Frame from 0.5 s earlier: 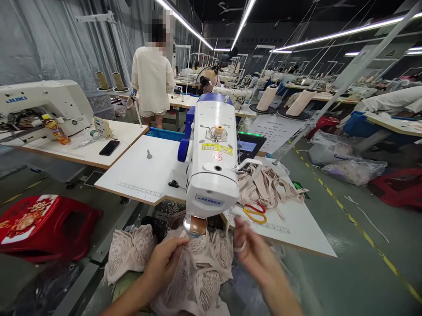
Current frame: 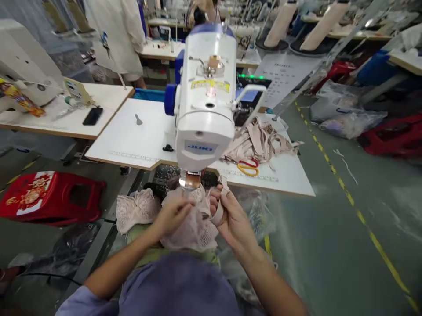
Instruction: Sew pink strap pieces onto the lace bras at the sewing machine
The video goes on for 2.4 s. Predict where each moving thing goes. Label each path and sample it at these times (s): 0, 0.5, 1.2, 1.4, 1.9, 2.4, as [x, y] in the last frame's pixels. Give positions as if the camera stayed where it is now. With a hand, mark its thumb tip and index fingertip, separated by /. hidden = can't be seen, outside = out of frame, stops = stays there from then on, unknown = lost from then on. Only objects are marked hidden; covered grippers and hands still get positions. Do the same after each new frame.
pink lace bra piece: [190, 226] [203, 237] [202, 206] [195, 203] [178, 209] [187, 212]
pink strap piece: [220, 202] [211, 205] [216, 180] [202, 182] [194, 184] hidden
left hand: [193, 208]/[198, 210] [213, 229]/[212, 244] [196, 196]/[205, 189] [186, 187]/[191, 179] [184, 187]/[190, 181] [190, 189]/[198, 188]
right hand: [219, 197]/[218, 189] [223, 179]/[220, 177] [219, 171]/[214, 173] [204, 173]/[203, 174] [201, 167]/[201, 167] unknown

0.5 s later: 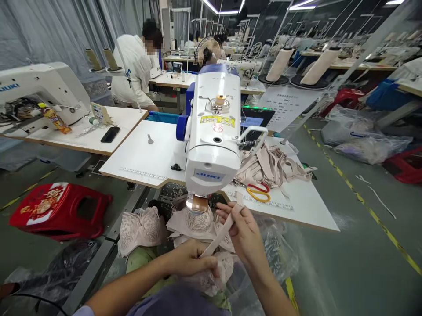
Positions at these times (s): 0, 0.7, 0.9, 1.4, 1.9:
pink lace bra piece: [212, 270] [211, 233] [203, 229] [186, 234] [195, 238]
pink strap piece: [221, 233] [225, 206] [210, 206] [202, 207] hidden
left hand: [223, 263]/[222, 282] [204, 222]/[215, 214] [194, 210]/[199, 202] [193, 210]/[199, 204] [199, 213]/[207, 213]
right hand: [234, 206]/[230, 203] [229, 196]/[224, 198] [213, 197]/[212, 198] [210, 190]/[210, 189] unknown

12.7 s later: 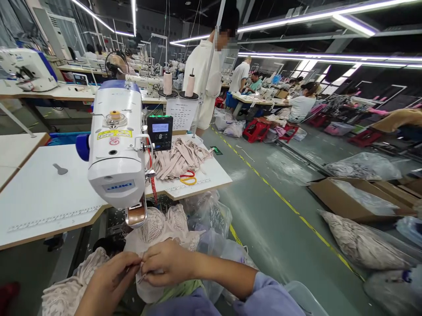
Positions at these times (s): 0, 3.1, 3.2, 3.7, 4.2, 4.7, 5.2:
pink lace bra piece: [153, 276] [141, 260] [144, 250] [143, 254] [141, 259] [146, 254] [148, 238]
left hand: [137, 267]/[141, 264] [131, 243]/[130, 239] [135, 245]/[137, 244] [140, 248]/[143, 248] [140, 247]/[144, 249] [143, 241]/[141, 252] [127, 233]/[137, 223]
right hand: [143, 280]/[144, 277] [146, 233]/[143, 230] [148, 231]/[146, 230] [145, 242]/[146, 249] [146, 246]/[146, 253] [147, 239]/[144, 241] [144, 215]/[151, 221]

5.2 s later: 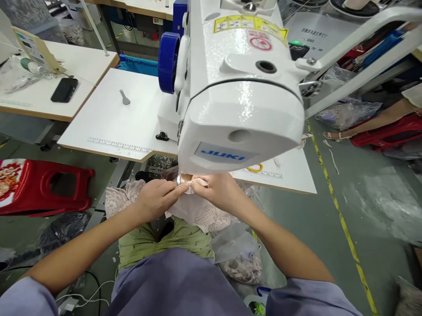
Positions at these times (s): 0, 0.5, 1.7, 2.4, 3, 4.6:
pink lace bra piece: [196, 209] [190, 209] [197, 202] [199, 201] [195, 201] [160, 222]
left hand: [174, 191]/[187, 186] [172, 193]/[186, 185] [181, 191]/[186, 193] [179, 190]/[185, 191] [176, 190]/[185, 184] [156, 206]/[159, 213]
right hand: [198, 182]/[205, 194] [199, 188]/[192, 181] [201, 177]/[196, 178] [202, 175]/[198, 179] [200, 178]/[197, 177] [165, 217]/[163, 213]

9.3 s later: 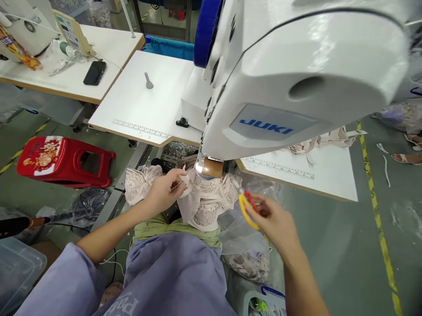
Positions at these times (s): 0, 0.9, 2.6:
pink lace bra piece: [196, 204] [215, 212] [228, 187]
red and yellow scissors: [247, 205] [285, 159] [285, 159]
left hand: [184, 184]/[188, 181] [214, 181]/[206, 198] [203, 170]/[202, 166]
right hand: [245, 202]/[248, 195] [223, 179]/[220, 182] unknown

